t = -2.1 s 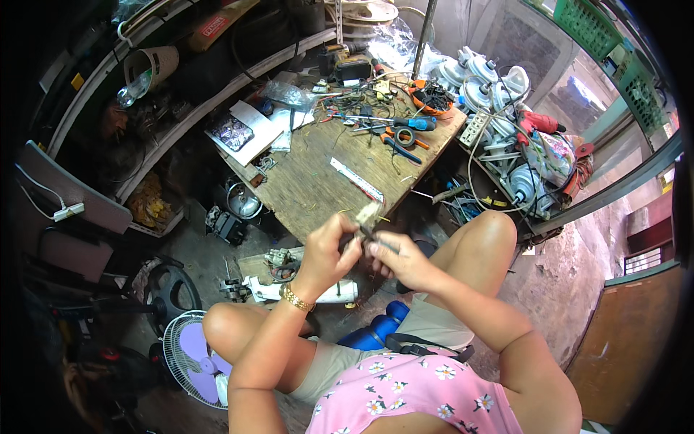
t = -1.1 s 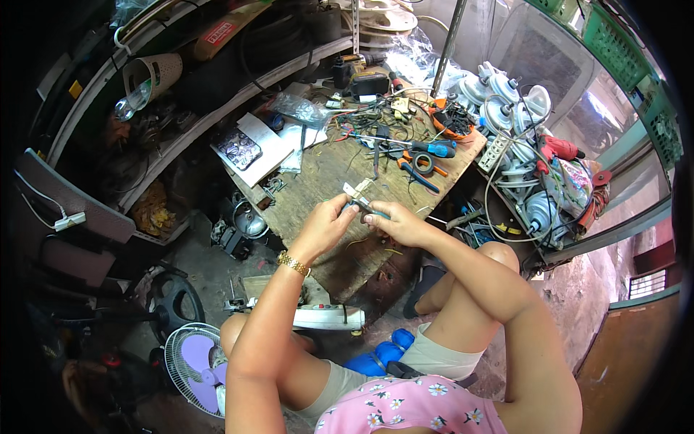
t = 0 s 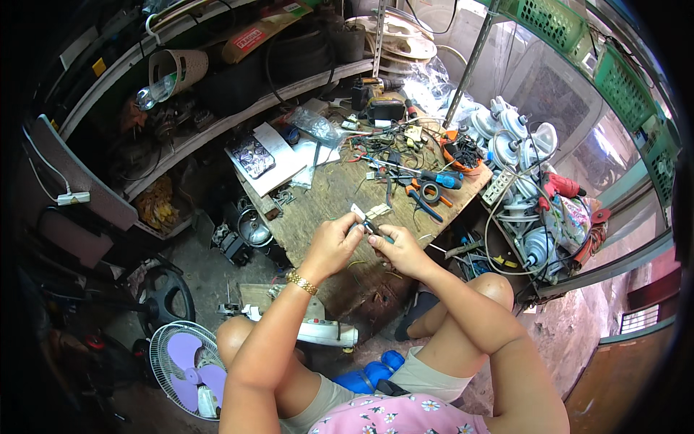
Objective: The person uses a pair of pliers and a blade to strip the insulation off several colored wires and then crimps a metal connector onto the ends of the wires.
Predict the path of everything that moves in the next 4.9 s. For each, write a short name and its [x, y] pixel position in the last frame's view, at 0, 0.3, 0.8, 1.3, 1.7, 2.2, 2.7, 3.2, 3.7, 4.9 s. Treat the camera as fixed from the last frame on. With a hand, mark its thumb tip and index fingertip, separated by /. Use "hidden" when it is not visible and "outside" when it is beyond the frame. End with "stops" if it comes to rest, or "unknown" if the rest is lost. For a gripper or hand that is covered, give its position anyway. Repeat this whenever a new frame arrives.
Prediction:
black sheathed cable: [358, 226] [291, 249] [281, 232] [307, 229] [327, 227] [350, 224] [346, 243] [341, 263] [336, 283] [336, 222]
white plastic connector: [377, 212] [381, 218] [374, 217] [367, 205] [362, 206] [366, 213] [368, 215] [370, 215] [368, 212] [352, 208]
left hand: [363, 228]/[359, 229] [371, 237]/[361, 238] [361, 239]/[352, 230] [351, 216]/[349, 224] [350, 221]/[347, 226] [351, 224]/[347, 228] [356, 230]/[349, 230] [354, 221]/[354, 227] [355, 228]/[354, 233] [345, 221]/[337, 221]
right hand: [371, 236]/[376, 246] [372, 241]/[370, 245] [367, 245]/[371, 245] [371, 246]/[361, 235] [378, 247]/[365, 237] [376, 250]/[368, 236] [375, 249]/[370, 234] [376, 249]/[371, 244] [371, 246]/[371, 236] [359, 249]/[353, 241]

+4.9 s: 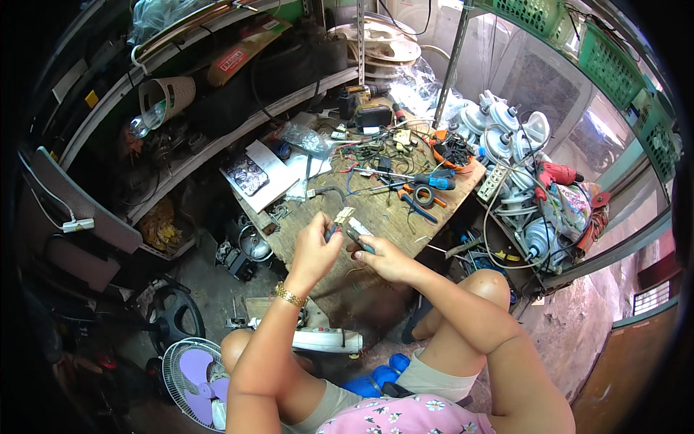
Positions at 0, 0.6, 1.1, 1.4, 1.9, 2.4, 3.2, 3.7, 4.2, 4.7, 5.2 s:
teal-handled cutting pliers: [361, 243] [367, 238] [367, 244] [368, 245] [367, 247] [386, 237] [403, 219] [403, 219] [403, 219] [403, 219] [401, 212]
black sheathed cable: [330, 231] [307, 243] [286, 254] [274, 261] [270, 252] [333, 215] [336, 246] [414, 245] [392, 274] [317, 270] [348, 292]
white plastic connector: [344, 216] [355, 210] [360, 217] [362, 221] [359, 225] [375, 231] [402, 240] stops
blue and black wires: hidden hidden hidden hidden hidden hidden [316, 228] [395, 177] [341, 220] [279, 214] hidden
left hand: [338, 229]/[331, 230] [347, 231]/[343, 234] [351, 237]/[344, 238] [354, 242]/[347, 242] [346, 247]/[339, 240] [334, 222]/[335, 217] [301, 210]/[306, 199] [380, 327]/[386, 313] [357, 248]/[359, 232] [281, 220]/[291, 221] [338, 243]/[348, 229]
right hand: [355, 256]/[349, 248] [358, 245]/[349, 243] [359, 252]/[354, 244] [361, 252]/[360, 247] [357, 251]/[362, 249] [376, 237]/[378, 235] [349, 249]/[348, 237] [409, 216]/[397, 214] [371, 247]/[368, 248] [343, 311]/[329, 292] [405, 225]/[407, 210]

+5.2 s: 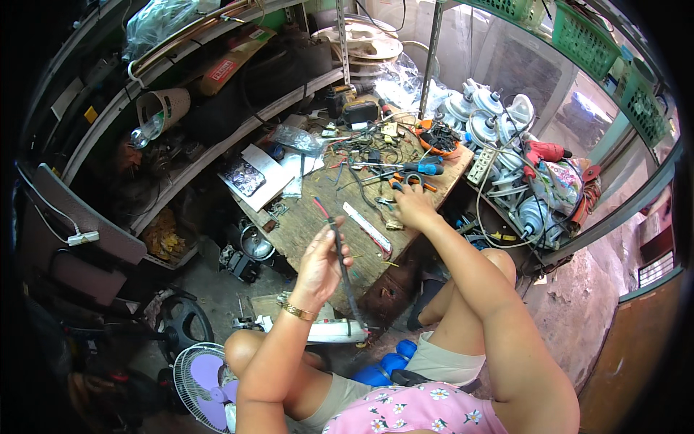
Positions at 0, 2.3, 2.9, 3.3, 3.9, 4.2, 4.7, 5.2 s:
teal-handled cutting pliers: [390, 201] [351, 243] [349, 245] [363, 241] [420, 257] [395, 208] [407, 191] [401, 186]
black sheathed cable: [346, 278] [352, 275] [350, 276] [337, 231] [356, 278] [363, 263] [397, 246] [347, 234]
blue and black wires: hidden [315, 209] [315, 211] [319, 205] [373, 223] [375, 220] [348, 205] [323, 191]
left hand: [331, 231]/[340, 218] [337, 238]/[333, 232] [334, 238]/[329, 233] [338, 232]/[345, 236] [364, 257]/[373, 261] [365, 251]/[379, 257] [401, 265]/[393, 271] [343, 233]/[358, 234]
right hand: [396, 213]/[397, 199] [365, 254]/[358, 238] [361, 257]/[355, 245] [369, 249]/[369, 232] [418, 272]/[411, 274] [395, 216]/[380, 221] [413, 183]/[404, 192] [397, 180]/[389, 190]

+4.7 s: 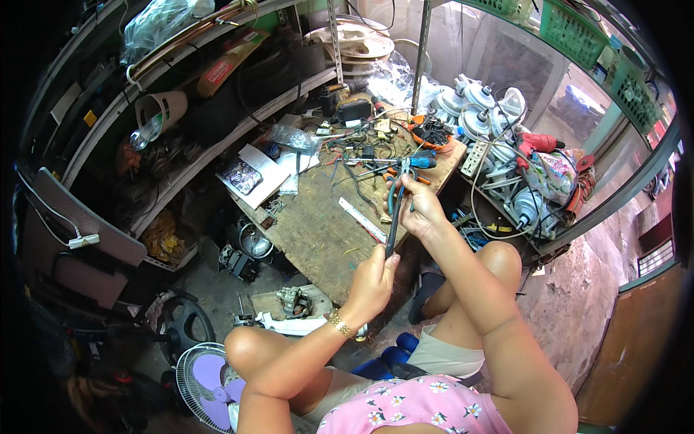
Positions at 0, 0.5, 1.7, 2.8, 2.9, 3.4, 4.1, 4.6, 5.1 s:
teal-handled cutting pliers: [400, 182] [393, 177] [400, 197] stops
black sheathed cable: [391, 237] [341, 225] [307, 220] [365, 212] [364, 211] [387, 273] hidden hidden hidden
red and silver utility knife: [362, 220] [362, 220] [362, 220] [362, 220] [362, 220] [362, 220] [362, 220] [362, 220] [371, 201]
red wire: hidden hidden hidden hidden hidden [436, 187] [358, 197] [321, 196] [296, 191]
blue and black wires: [338, 198] [313, 189] [244, 195] hidden hidden [439, 195] [356, 219] [329, 207] [329, 207]
left hand: [396, 254]/[388, 261] [338, 224]/[353, 224] [311, 217]/[318, 216] [367, 236]/[379, 245] [364, 233]/[376, 243] [398, 294]/[397, 293] [346, 234]/[346, 231] [309, 223]/[305, 225] [300, 225]/[302, 223]
right hand: [405, 174]/[397, 183] [389, 171]/[383, 182] [349, 262]/[357, 258] [371, 163]/[359, 172] [371, 160]/[361, 168] [461, 110]/[454, 110] [356, 166]/[354, 166] [365, 211]/[368, 205] [367, 204]/[365, 189]

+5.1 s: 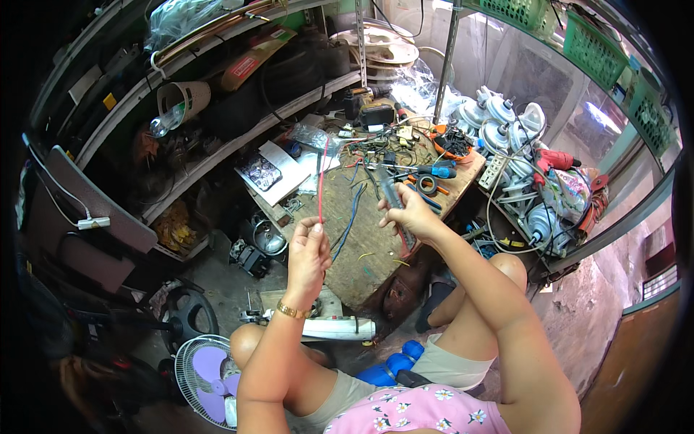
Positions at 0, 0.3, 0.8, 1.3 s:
red and silver utility knife: [395, 206] [411, 177] [423, 203] [392, 239]
red wire: [321, 190] [367, 191] [376, 213] [364, 191]
left hand: [322, 225]/[324, 222] [351, 242]/[352, 241] stops
right hand: [389, 209]/[389, 194] [402, 157]/[394, 161] [416, 166]/[409, 178] [377, 222]/[369, 221]

